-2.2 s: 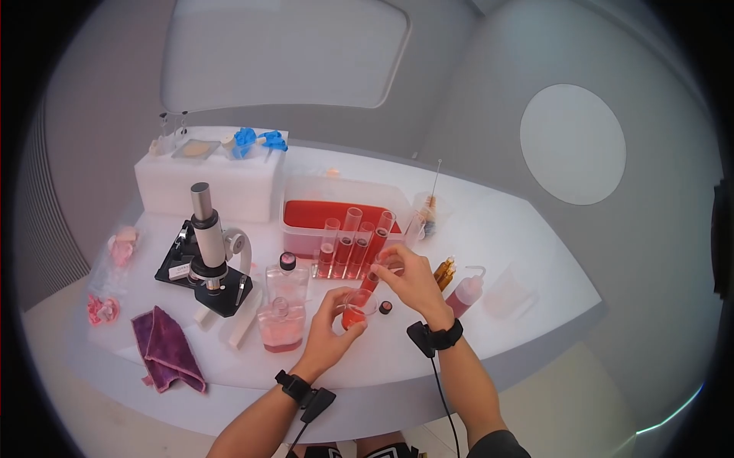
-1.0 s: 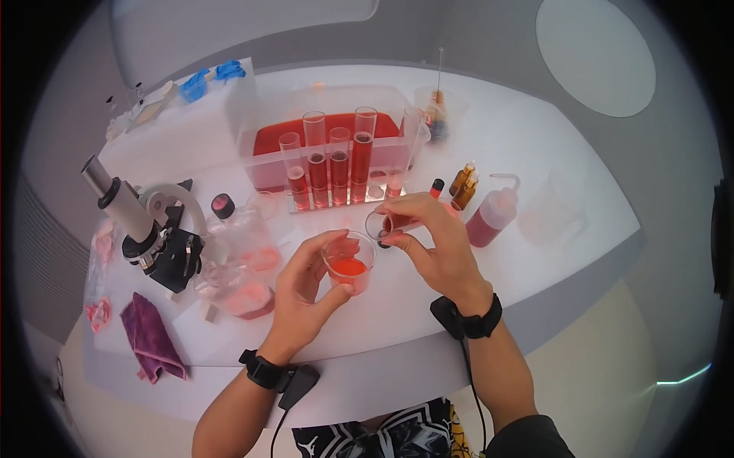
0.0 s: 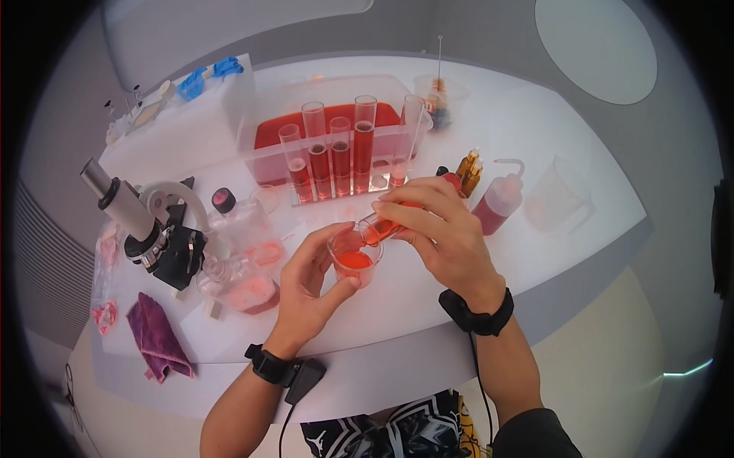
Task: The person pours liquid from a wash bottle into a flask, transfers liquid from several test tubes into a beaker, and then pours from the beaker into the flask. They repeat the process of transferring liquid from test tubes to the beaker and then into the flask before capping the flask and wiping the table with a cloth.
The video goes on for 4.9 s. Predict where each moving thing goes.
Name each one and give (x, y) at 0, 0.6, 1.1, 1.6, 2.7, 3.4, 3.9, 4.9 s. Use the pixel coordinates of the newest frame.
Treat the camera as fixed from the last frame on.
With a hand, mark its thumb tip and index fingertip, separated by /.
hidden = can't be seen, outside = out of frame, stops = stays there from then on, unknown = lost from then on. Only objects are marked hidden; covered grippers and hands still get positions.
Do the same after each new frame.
short glass test tube: (401, 214) (400, 216) (399, 216) (400, 216) (420, 175) (380, 147) (382, 153) (382, 153)
tall glass test tube: (364, 144) (364, 144) (364, 144) (364, 144) (364, 144) (364, 144) (364, 145) (417, 218)
right hand: (396, 233)/(382, 208) (397, 233)/(378, 208) (396, 233)/(377, 208) (398, 232)/(378, 208) (423, 153)/(438, 98) (382, 134)/(386, 105) (364, 139)/(376, 111) (410, 224)/(415, 177)

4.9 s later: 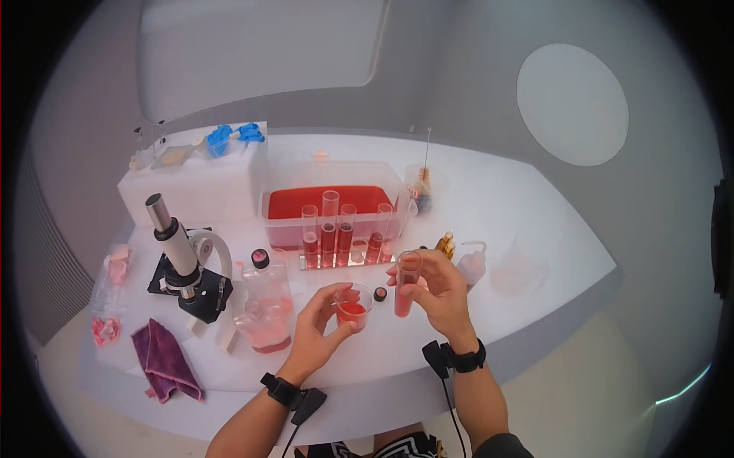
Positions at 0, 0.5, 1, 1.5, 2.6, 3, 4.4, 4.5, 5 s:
tall glass test tube: (405, 284) (401, 292) (407, 286) (408, 286) (411, 285) (411, 286) (365, 214) (361, 214) (360, 228)
right hand: (400, 288)/(405, 257) (389, 308)/(384, 279) (392, 304)/(384, 283) (392, 304)/(382, 283) (393, 305)/(382, 283) (392, 306)/(381, 284) (366, 196)/(370, 176) (363, 199)/(367, 178) (357, 219)/(360, 190)

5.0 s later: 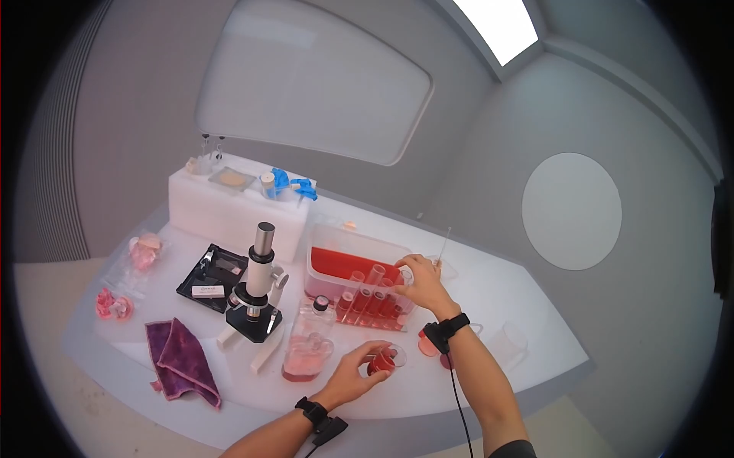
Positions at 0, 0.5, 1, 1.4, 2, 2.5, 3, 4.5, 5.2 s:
short glass test tube: (376, 303) (383, 296) (432, 318) (418, 342) (419, 348) (419, 349) (419, 349) (389, 291) (382, 294)
right hand: (393, 291)/(399, 269) (389, 285)/(398, 276) (442, 297)/(442, 286) (408, 352)/(412, 330) (407, 359)/(406, 342) (409, 360)/(406, 342) (409, 361)/(406, 342) (392, 281)/(398, 267) (386, 278)/(395, 268)

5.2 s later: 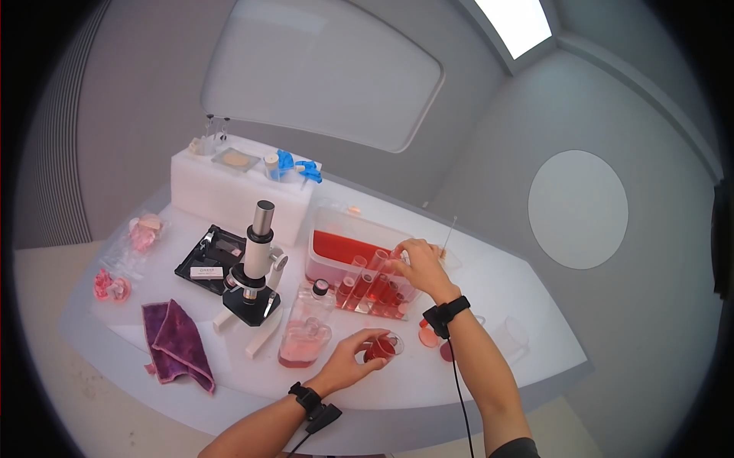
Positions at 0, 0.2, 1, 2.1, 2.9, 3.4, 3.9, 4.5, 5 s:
tall glass test tube: (367, 281) (367, 281) (367, 279) (430, 331) (420, 332) (424, 333) (425, 332) (425, 332) (420, 335)
right hand: (389, 264)/(398, 255) (388, 266)/(399, 258) (378, 274)/(387, 257) (440, 312)/(431, 299) (413, 342)/(419, 323) (411, 343)/(413, 327) (413, 342)/(413, 326) (414, 342)/(413, 326) (410, 347)/(414, 324)

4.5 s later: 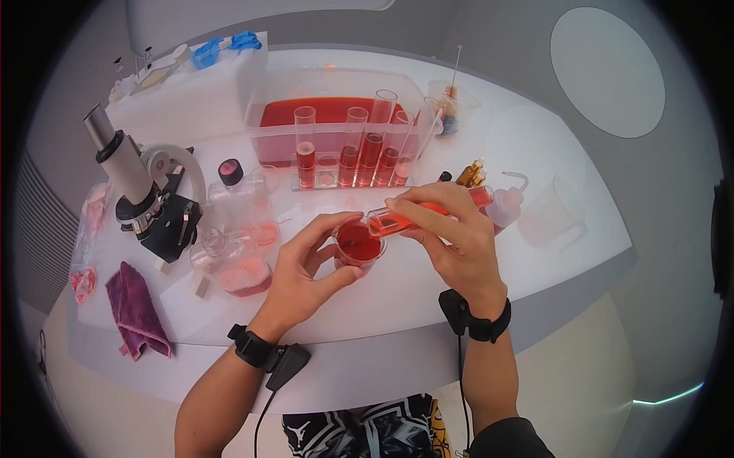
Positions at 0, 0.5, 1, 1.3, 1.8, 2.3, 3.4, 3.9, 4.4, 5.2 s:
small glass beaker: (359, 244) (359, 243) (349, 250) (348, 251) (348, 252) (348, 251) (368, 241) (379, 246) (383, 237) (365, 218)
clear flat flask with open neck: (235, 266) (235, 266) (235, 266) (235, 266) (235, 266) (235, 266) (235, 266) (235, 266) (245, 273) (311, 268)
tall glass test tube: (429, 211) (420, 218) (377, 129) (322, 130) (327, 137) stops
left hand: (360, 273)/(358, 215) (359, 276)/(359, 219) (358, 274)/(353, 216) (356, 277)/(351, 218) (358, 277)/(354, 220) (357, 276)/(353, 219) (370, 282)/(350, 210) (213, 321)/(177, 275) (247, 284)/(220, 245) (310, 290)/(300, 241)
right hand: (409, 231)/(397, 205) (401, 242)/(398, 200) (380, 122)/(391, 70) (329, 113)/(340, 75) (332, 120)/(331, 90) (352, 124)/(354, 107) (362, 272)/(366, 203) (367, 280)/(371, 213) (374, 267)/(379, 215) (367, 257)/(357, 188)

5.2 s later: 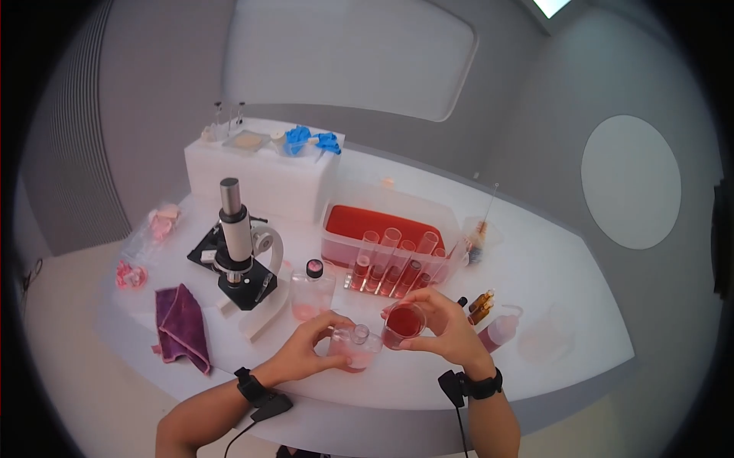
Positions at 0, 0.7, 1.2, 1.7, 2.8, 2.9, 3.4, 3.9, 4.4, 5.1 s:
small glass beaker: (403, 324) (380, 317) (384, 321) (385, 322) (385, 321) (386, 321) (388, 321) hidden hidden (385, 322)
right hand: (398, 348)/(401, 304) (384, 348)/(369, 299) (388, 351)/(371, 304) (389, 355)/(373, 305) (387, 353)/(374, 300) stops

